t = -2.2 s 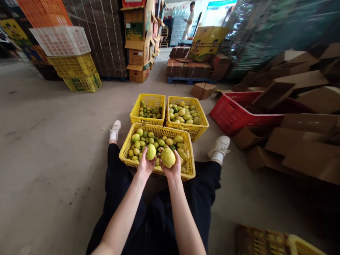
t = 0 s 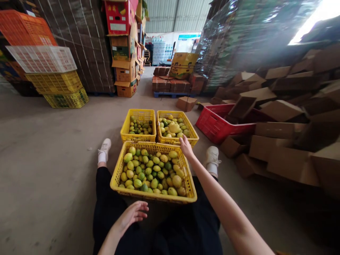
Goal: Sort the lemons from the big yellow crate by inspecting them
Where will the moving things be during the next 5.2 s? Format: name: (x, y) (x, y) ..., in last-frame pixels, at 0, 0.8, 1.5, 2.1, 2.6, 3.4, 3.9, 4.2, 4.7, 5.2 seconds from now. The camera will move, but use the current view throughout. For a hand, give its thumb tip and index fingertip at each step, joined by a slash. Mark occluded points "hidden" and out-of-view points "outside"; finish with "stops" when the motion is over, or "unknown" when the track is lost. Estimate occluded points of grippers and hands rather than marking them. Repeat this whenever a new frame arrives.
large round yellow lemon: (177, 181) (177, 181) (177, 181) (177, 181) (175, 181) (182, 155) (182, 156) (178, 155) (176, 159) (174, 161)
small dark green lemon: (144, 188) (144, 188) (144, 188) (144, 188) (144, 188) (144, 188) (144, 188) (144, 188) (146, 186) (147, 180)
left hand: (142, 203)/(146, 204) (134, 214)/(138, 212) (126, 189)/(131, 184) (135, 173)/(138, 172) (123, 174)/(125, 175) (131, 174)/(131, 178) (149, 175)/(145, 174) (143, 183)/(141, 178) (151, 187)/(145, 185) (150, 174)/(147, 177)
right hand: (177, 136)/(177, 137) (201, 197)/(200, 192) (210, 238)/(211, 235) (184, 211)/(184, 210) (174, 184)/(171, 178) (179, 149)/(179, 149) (177, 150)/(177, 150) (172, 149)/(173, 150) (170, 153)/(171, 152) (167, 155)/(169, 154)

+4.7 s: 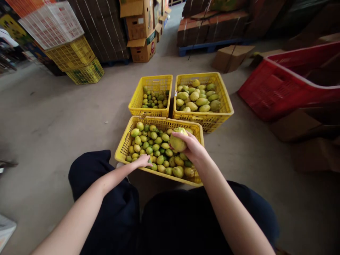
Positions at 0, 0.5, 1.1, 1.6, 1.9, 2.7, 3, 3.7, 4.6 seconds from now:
large round yellow lemon: (178, 140) (173, 144) (169, 138) (159, 136) (159, 136) (146, 131) (145, 130) (142, 130) (145, 133)
small dark green lemon: (149, 162) (150, 157) (140, 135) (143, 138) (143, 138) (142, 140) (140, 140) (168, 132) (168, 133)
left hand: (155, 163)/(149, 161) (154, 152)/(151, 154) (140, 130)/(143, 130) (145, 131)/(151, 131) (146, 131)/(151, 133) unknown
right hand: (170, 132)/(175, 132) (164, 136)/(170, 134) (173, 126)/(167, 132) (161, 128)/(156, 130) (161, 128)/(156, 130) (136, 141)/(142, 130) (138, 143)/(140, 133) (169, 124)/(168, 125) (169, 124)/(170, 125)

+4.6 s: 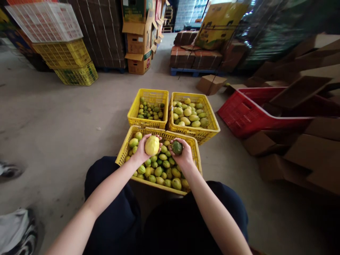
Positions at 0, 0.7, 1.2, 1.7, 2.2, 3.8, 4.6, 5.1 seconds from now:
large round yellow lemon: (152, 146) (143, 151) (136, 147) (135, 146) (135, 148) hidden hidden hidden
small dark green lemon: (177, 147) (174, 149) (169, 150) (160, 162) hidden hidden hidden hidden
light green lemon: (141, 169) (141, 169) (141, 169) (141, 169) (141, 169) (141, 169) (141, 169) (152, 155)
left hand: (151, 135)/(156, 136) (144, 139)/(148, 142) (132, 137)/(138, 134) (132, 138)/(136, 135) (133, 140)/(137, 137) (151, 168)/(147, 164) (130, 148)/(129, 147) (132, 153)/(131, 151)
right hand: (177, 139)/(177, 140) (172, 141)/(174, 142) (165, 141)/(167, 143) (159, 156)/(157, 155) (165, 139)/(157, 140) (170, 152)/(170, 151) (143, 164)/(144, 163) (149, 158)/(151, 152)

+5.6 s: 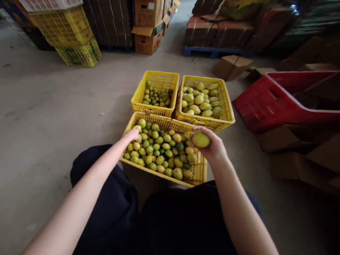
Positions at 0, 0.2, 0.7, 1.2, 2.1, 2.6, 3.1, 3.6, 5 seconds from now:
light green lemon: (201, 139) (201, 139) (189, 140) (175, 146) (163, 150) (176, 156) (172, 133) (175, 133) (173, 144)
large yellow-green lemon: (138, 129) (138, 129) (148, 136) (161, 132) (159, 128) (165, 141) (155, 125) (146, 126) (149, 135)
right hand: (200, 126)/(197, 129) (201, 126)/(200, 130) (188, 133)/(188, 133) (166, 153)/(171, 140) (164, 139)/(159, 139) (179, 145)/(167, 140) (166, 127)/(168, 129) (177, 122)/(173, 128) (173, 128)/(170, 137)

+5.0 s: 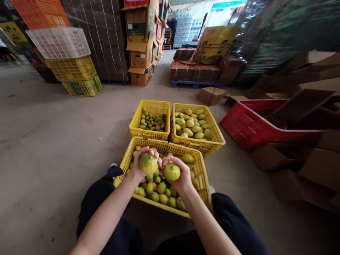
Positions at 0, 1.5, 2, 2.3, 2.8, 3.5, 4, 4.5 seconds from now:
light green lemon: (172, 171) (176, 164) (175, 163) (177, 164) (168, 168) hidden hidden hidden
large yellow-green lemon: (149, 163) (151, 157) (156, 158) (155, 157) (148, 155) (133, 155) (149, 162) (181, 145)
left hand: (149, 145)/(149, 154) (147, 147)/(155, 144) (149, 146)/(155, 149) (152, 150)/(159, 150) (145, 147)/(153, 145) (130, 147)/(137, 145) (146, 155)/(152, 157) (179, 133)/(182, 134)
right hand: (170, 157)/(168, 164) (177, 152)/(173, 153) (176, 155)/(175, 154) (176, 156)/(173, 154) (169, 164)/(164, 161) (164, 160)/(160, 159) (177, 167)/(172, 163) (197, 170)/(195, 166)

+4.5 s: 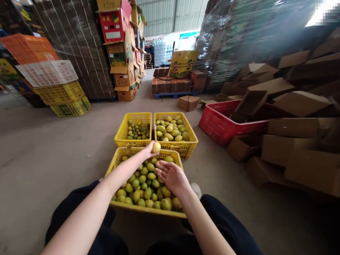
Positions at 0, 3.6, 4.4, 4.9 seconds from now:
large green lemon: hidden hidden (143, 186) (150, 149)
left hand: (153, 137)/(156, 138) (123, 175)/(122, 173) (118, 174)/(118, 172) (127, 178)/(126, 175)
right hand: (164, 164)/(161, 160) (143, 184)/(147, 188) (140, 183)/(142, 185) (147, 151)/(149, 152)

